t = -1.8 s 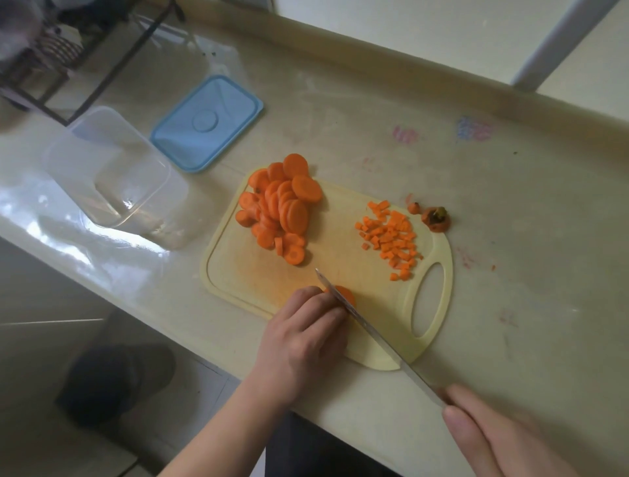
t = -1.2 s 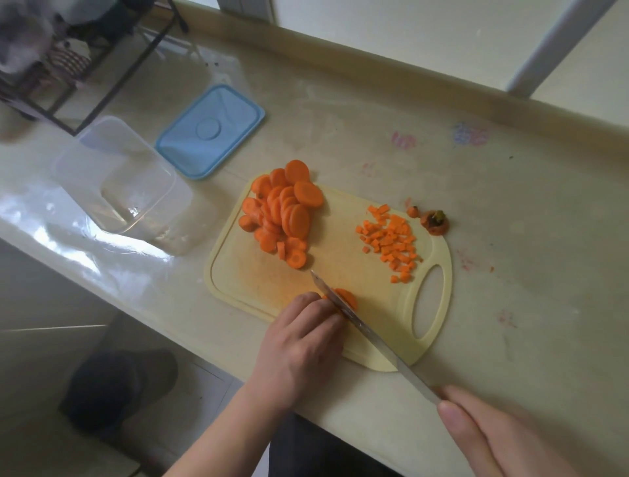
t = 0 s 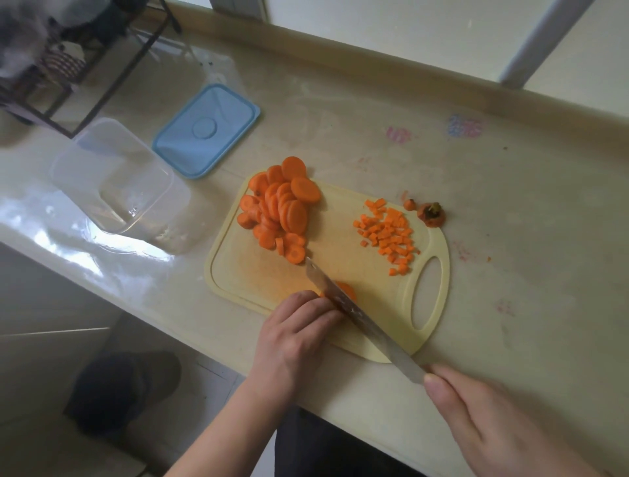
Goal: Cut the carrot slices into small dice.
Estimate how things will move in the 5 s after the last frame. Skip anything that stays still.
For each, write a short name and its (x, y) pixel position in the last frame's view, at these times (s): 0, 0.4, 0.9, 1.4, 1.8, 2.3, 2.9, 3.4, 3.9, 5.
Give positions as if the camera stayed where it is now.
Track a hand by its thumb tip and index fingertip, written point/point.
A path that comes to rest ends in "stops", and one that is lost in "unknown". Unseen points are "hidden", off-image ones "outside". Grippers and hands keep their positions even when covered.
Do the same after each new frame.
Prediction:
steel cleaver knife: (374, 329) (377, 345) (358, 327) (449, 336) (428, 332) (391, 315) (391, 326) (397, 326) (394, 306) (394, 325)
small stack of carrot slices: (336, 296) (337, 294) (336, 295) (335, 300) (340, 302) (350, 296) stops
left hand: (328, 309)/(335, 304) (322, 312)/(330, 308) (321, 311)/(327, 314) (320, 303)/(342, 276) (337, 314)/(345, 284) (356, 311)/(345, 281) (355, 304)/(355, 296) (359, 304)/(361, 298) (353, 308)/(353, 300) (354, 311)/(351, 307)
right hand: (448, 384)/(416, 378) (531, 459)/(438, 367) (436, 386)/(405, 376) (580, 422)/(489, 417) (491, 380)/(472, 416) (455, 381)/(415, 374) (489, 430)/(414, 374) (455, 395)/(425, 397) (463, 356)/(433, 368) (463, 384)/(432, 378)

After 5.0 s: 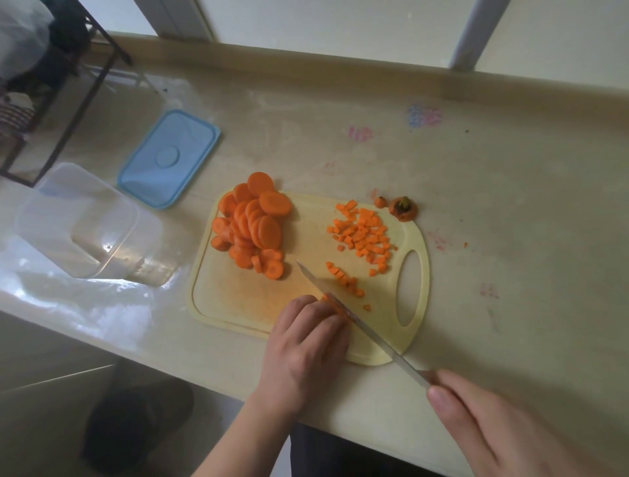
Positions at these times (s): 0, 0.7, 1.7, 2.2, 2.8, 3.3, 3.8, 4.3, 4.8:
steel cleaver knife: (371, 332) (379, 314) (368, 337) (371, 320) (374, 299) (388, 288) (371, 296) (376, 295) (361, 319)
small stack of carrot slices: (335, 302) (330, 309) (326, 317) (343, 281) (348, 264) hidden hidden hidden hidden
stack of oval carrot slices: (275, 204) (275, 204) (275, 204) (275, 204) (275, 204) (275, 204) (277, 198) (278, 193) (322, 316)
left hand: (340, 318)/(337, 314) (336, 319)/(331, 315) (308, 323)/(306, 319) (273, 313)/(277, 301) (286, 269)/(290, 268) (357, 253)/(357, 247) (309, 218)/(307, 200) (294, 204)/(278, 162) (335, 327)/(323, 298)
right hand: (441, 385)/(417, 379) (448, 361)/(431, 377) (449, 396)/(411, 375) (446, 353)/(449, 363) (441, 334)/(433, 302) (435, 320)/(437, 282) (429, 328)/(433, 288) (435, 331)/(438, 307) (414, 375)/(405, 345)

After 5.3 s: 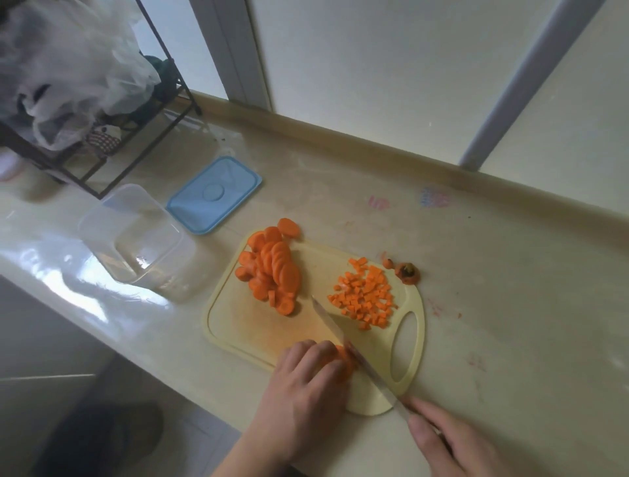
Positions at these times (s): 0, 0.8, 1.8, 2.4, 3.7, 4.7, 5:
steel cleaver knife: (366, 364) (373, 395) (368, 395) (364, 396) (345, 377) (342, 386) (345, 414)
stack of oval carrot slices: (342, 359) (342, 360) (340, 361) (339, 361) (339, 362) (337, 364) (337, 377)
left hand: (347, 376)/(346, 360) (335, 377)/(345, 362) (336, 374)/(339, 366) (335, 374)/(338, 369) (332, 374)/(334, 371) (323, 375)/(328, 375) (226, 335)/(241, 331)
right hand: (407, 407)/(407, 392) (396, 459)/(385, 435) (420, 442)/(398, 432) (409, 452)/(384, 438) (385, 431)/(362, 415) (389, 437)/(360, 436) outside/(383, 408)

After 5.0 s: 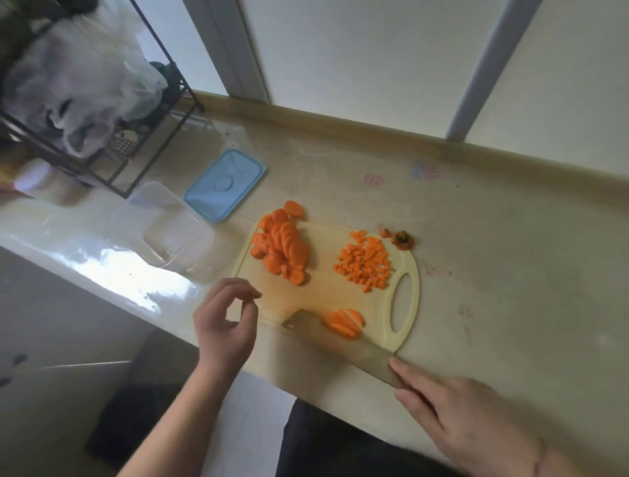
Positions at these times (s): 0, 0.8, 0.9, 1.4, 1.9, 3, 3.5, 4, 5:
steel cleaver knife: (352, 349) (358, 366) (377, 370) (454, 381) (459, 346) (394, 326) (382, 319) (370, 315) (369, 305)
left hand: (250, 298)/(262, 295) (345, 310)/(341, 307) (351, 308)/(346, 306) (339, 310)/(352, 311) (338, 300)/(359, 304) (343, 334)/(344, 314) (359, 330)/(337, 315) (355, 330)/(339, 307) (342, 327)/(340, 321)
right hand: (419, 401)/(384, 345) (398, 399)/(406, 383) (423, 406)/(428, 392) (513, 442)/(497, 401) (531, 430)/(508, 381) (431, 376)/(416, 361) (422, 354)/(407, 351) (418, 351)/(396, 339) (413, 333)/(391, 320)

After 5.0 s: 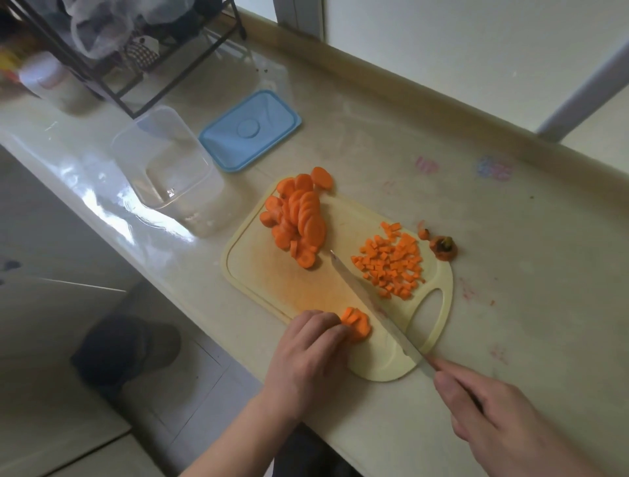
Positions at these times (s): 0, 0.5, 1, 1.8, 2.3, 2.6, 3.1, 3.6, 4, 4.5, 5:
steel cleaver knife: (387, 322) (391, 326) (393, 344) (387, 345) (385, 323) (378, 346) (384, 355) (379, 330) (381, 314) (373, 355) (371, 330)
stack of oval carrot slices: (354, 325) (354, 322) (353, 318) (353, 322) (350, 325) (349, 328) (354, 330) (350, 330) (346, 331) (345, 333) (346, 337)
left hand: (345, 332)/(345, 325) (359, 334)/(358, 320) (361, 334)/(361, 326) (355, 337)/(357, 326) (354, 339)/(353, 331) (349, 339)/(352, 330) (345, 342)/(351, 334) (348, 342)/(350, 334) (344, 344)/(345, 338) (340, 344)/(347, 336) (339, 345)/(342, 339)
right hand: (437, 376)/(411, 348) (452, 388)/(411, 351) (449, 421)/(416, 401) (465, 416)/(410, 363) (443, 371)/(406, 364) (442, 415)/(396, 374) (458, 442)/(411, 381) (432, 379)/(404, 393) (443, 363)/(411, 386) (449, 428)/(398, 375) (426, 371)/(404, 400)

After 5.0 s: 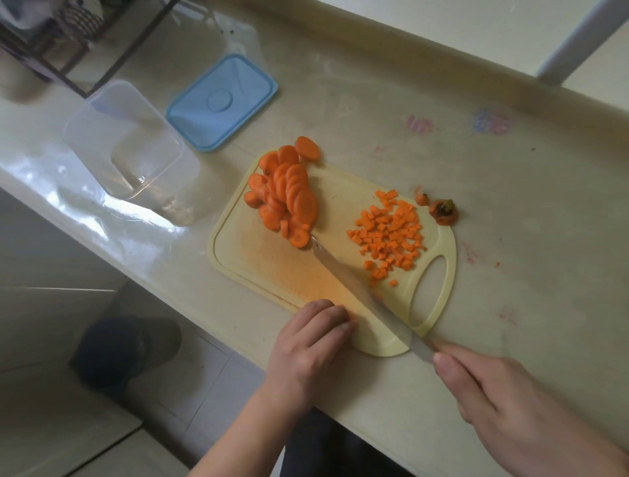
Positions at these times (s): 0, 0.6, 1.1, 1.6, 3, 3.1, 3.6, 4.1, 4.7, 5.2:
steel cleaver knife: (378, 308) (376, 337) (371, 318) (369, 340) (396, 253) (406, 248) (413, 262) (422, 278) (414, 279) (429, 291)
stack of oval carrot slices: (349, 316) (346, 315) (347, 319) hidden (382, 264) (389, 259) (383, 226) hidden hidden hidden
large oval carrot slice: (306, 207) (306, 207) (306, 207) (306, 207) (306, 207) (306, 207) (306, 207) (306, 207) (293, 213) (280, 220)
left hand: (343, 325)/(345, 318) (343, 323)/(349, 319) (340, 324)/(345, 323) (340, 327)/(344, 326) (356, 270)/(370, 262) (363, 257)/(379, 248) (306, 239)/(320, 229) (405, 265)/(388, 237) (326, 213)/(318, 190) (299, 230)/(263, 202)
right hand: (442, 346)/(420, 379) (449, 399)/(396, 365) (429, 358)/(410, 392) (451, 409)/(396, 362) (482, 298)/(432, 304) (495, 301)/(432, 274) (474, 307)/(453, 280) (463, 315)/(457, 285) (475, 319)/(462, 292) (504, 335)/(473, 310)

